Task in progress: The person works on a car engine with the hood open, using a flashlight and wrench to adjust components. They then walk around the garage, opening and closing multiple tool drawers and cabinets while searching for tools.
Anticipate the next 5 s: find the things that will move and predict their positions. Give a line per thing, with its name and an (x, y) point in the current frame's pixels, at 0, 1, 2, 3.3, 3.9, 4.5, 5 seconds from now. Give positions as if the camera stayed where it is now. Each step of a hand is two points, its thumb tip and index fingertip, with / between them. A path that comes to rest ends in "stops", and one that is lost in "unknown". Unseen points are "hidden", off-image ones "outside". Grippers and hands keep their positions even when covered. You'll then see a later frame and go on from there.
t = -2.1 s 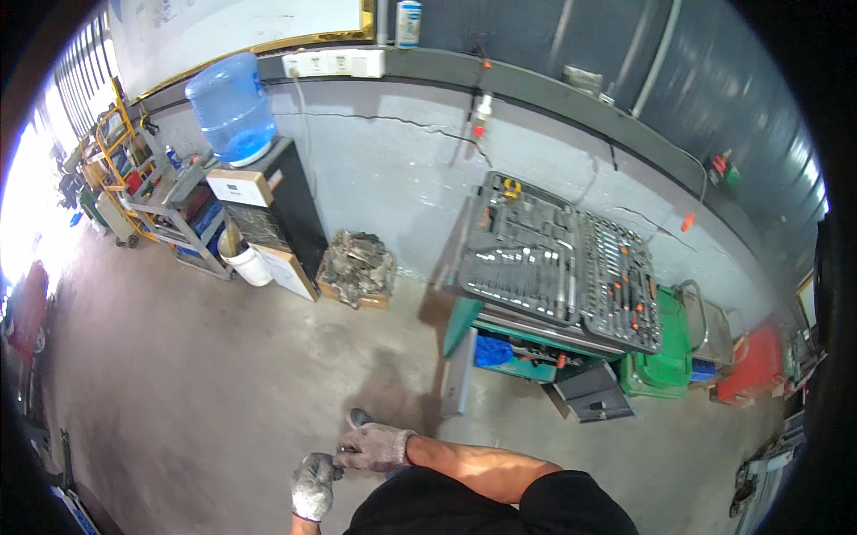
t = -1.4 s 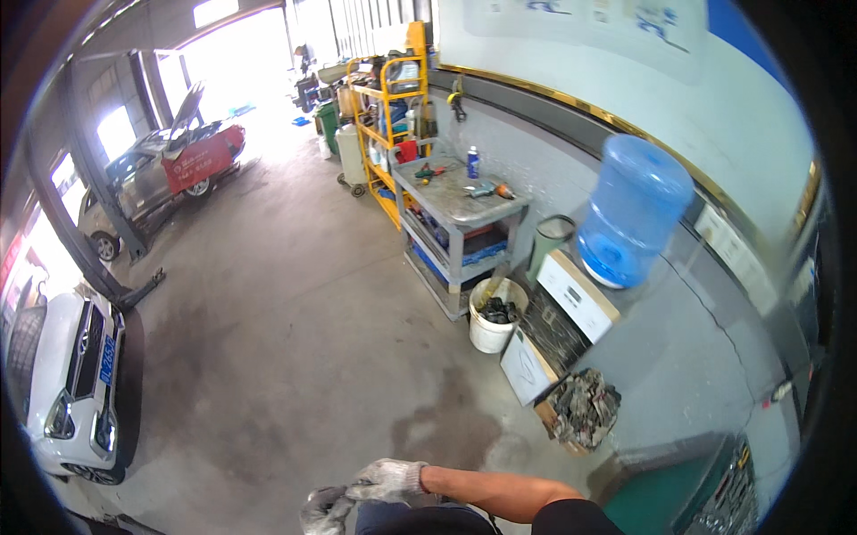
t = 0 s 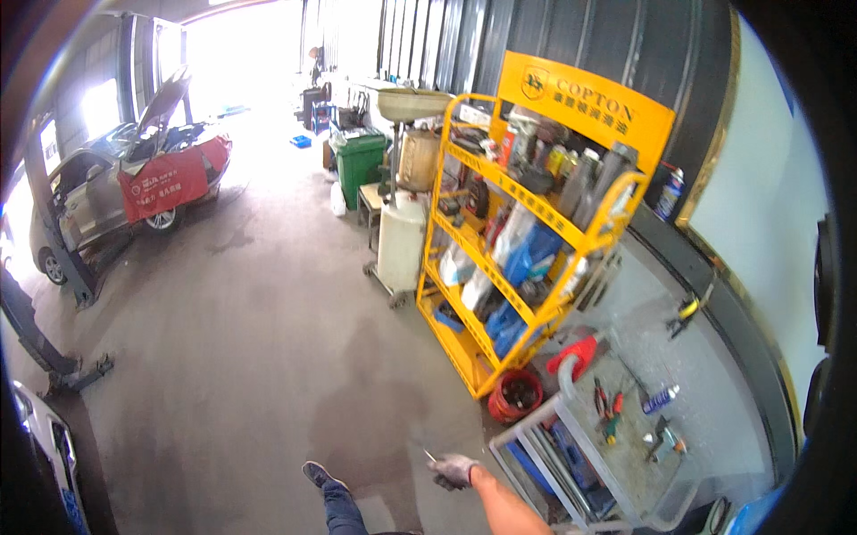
black-handled ratchet wrench: (441, 472) (331, 278) (308, 215) (307, 163) (299, 123) (296, 124) (309, 109)
left hand: outside (224, 332)/(226, 336) (240, 196)/(240, 199) (263, 140)/(263, 142) (259, 142)/(258, 146) (264, 122)/(264, 124) (265, 122)/(263, 124)
right hand: (432, 469)/(437, 479) (324, 278)/(331, 286) (307, 212)/(309, 218) (302, 163)/(304, 166) (297, 123)/(298, 125) (294, 123)/(294, 125) (313, 106)/(313, 109)

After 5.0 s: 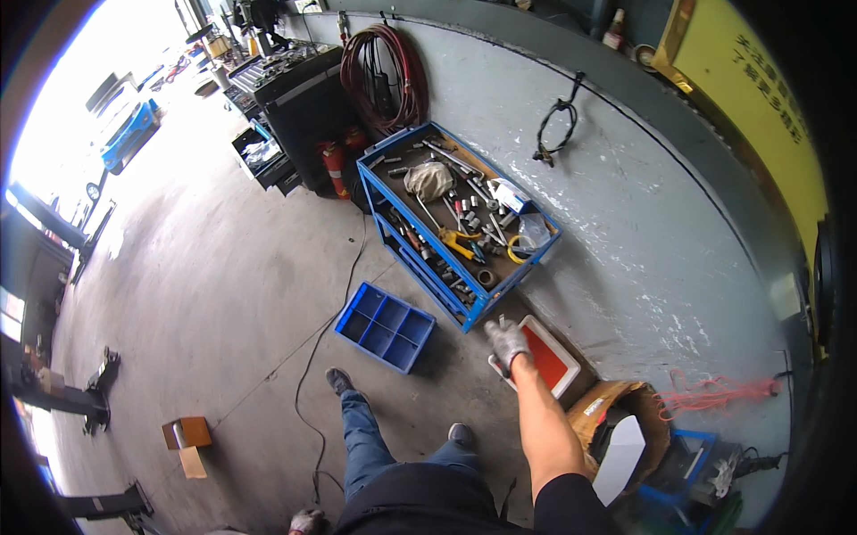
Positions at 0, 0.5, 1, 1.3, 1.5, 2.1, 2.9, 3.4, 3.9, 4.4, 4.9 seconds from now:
black-handled ratchet wrench: (497, 364) (493, 344) (506, 338) (512, 345) (510, 340) (511, 337) (500, 329) (498, 327) (507, 333) stops
left hand: (319, 511)/(321, 513) (246, 348)/(250, 344) (384, 333)/(392, 327) (407, 320)/(410, 320) (414, 313)/(420, 308) (419, 307)/(423, 306) (416, 308)/(416, 310) stops
right hand: (492, 319)/(496, 330) (507, 307)/(504, 320) (528, 309)/(531, 312) (531, 322)/(547, 316) (531, 315)/(544, 310) (535, 307)/(541, 305) (522, 299)/(529, 298) (521, 298)/(525, 296) (530, 306)/(538, 302) (533, 305)/(534, 303) (538, 307)/(542, 304)

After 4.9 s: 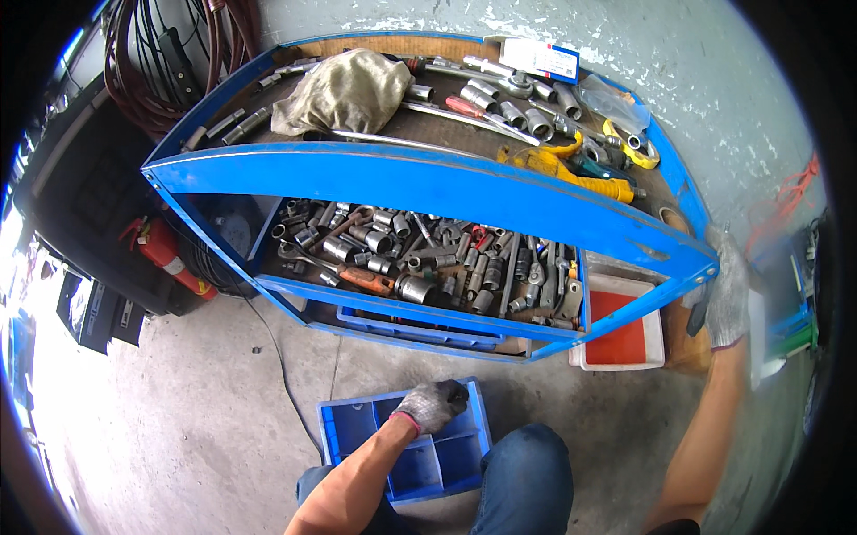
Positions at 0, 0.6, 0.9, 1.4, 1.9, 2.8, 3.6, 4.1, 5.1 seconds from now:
beige cloth rag: (345, 94) (345, 94) (345, 94) (345, 94) (345, 94) (345, 94) outside (272, 2) (279, 86)
black-handled ratchet wrench: (698, 314) (700, 316) (699, 313) (698, 310) (679, 320) (584, 356) outside hidden hidden
thin steel extension bar: (449, 115) (449, 115) (449, 115) (449, 115) (449, 115) (449, 115) (449, 115) (449, 115) (354, 126)
left hand: (465, 403)/(460, 395) (482, 394)/(473, 395) (475, 400)/(468, 398) (467, 400)/(466, 387) (373, 493)/(378, 481) unknown
right hand: (722, 233)/(703, 227) (722, 243)/(705, 232) (719, 235)/(702, 237) (717, 234)/(694, 234) (690, 256)/(675, 269) (543, 357)/(545, 361) outside outside (383, 136)/(386, 152)

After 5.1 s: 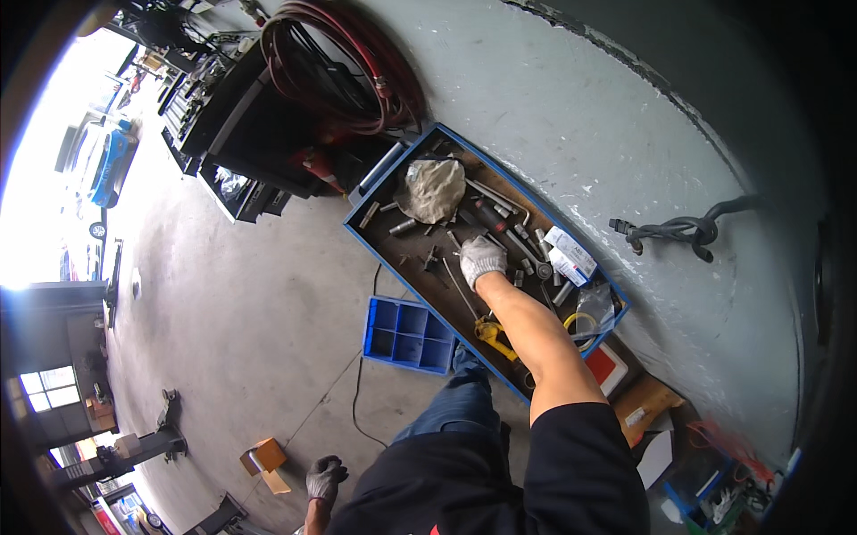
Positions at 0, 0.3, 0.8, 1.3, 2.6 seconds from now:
black-handled ratchet wrench: hidden hidden (389, 509) outside outside
thin steel extension bar: (457, 243) (371, 371) (334, 511) outside outside
small steel socket: hidden hidden (324, 503) outside hidden
left hand: (336, 462)/(337, 459) (324, 456)/(326, 442) (316, 507)/(318, 496) outside outside
right hand: (470, 248)/(471, 249) (388, 341)/(398, 343) (353, 493)/(353, 488) outside outside

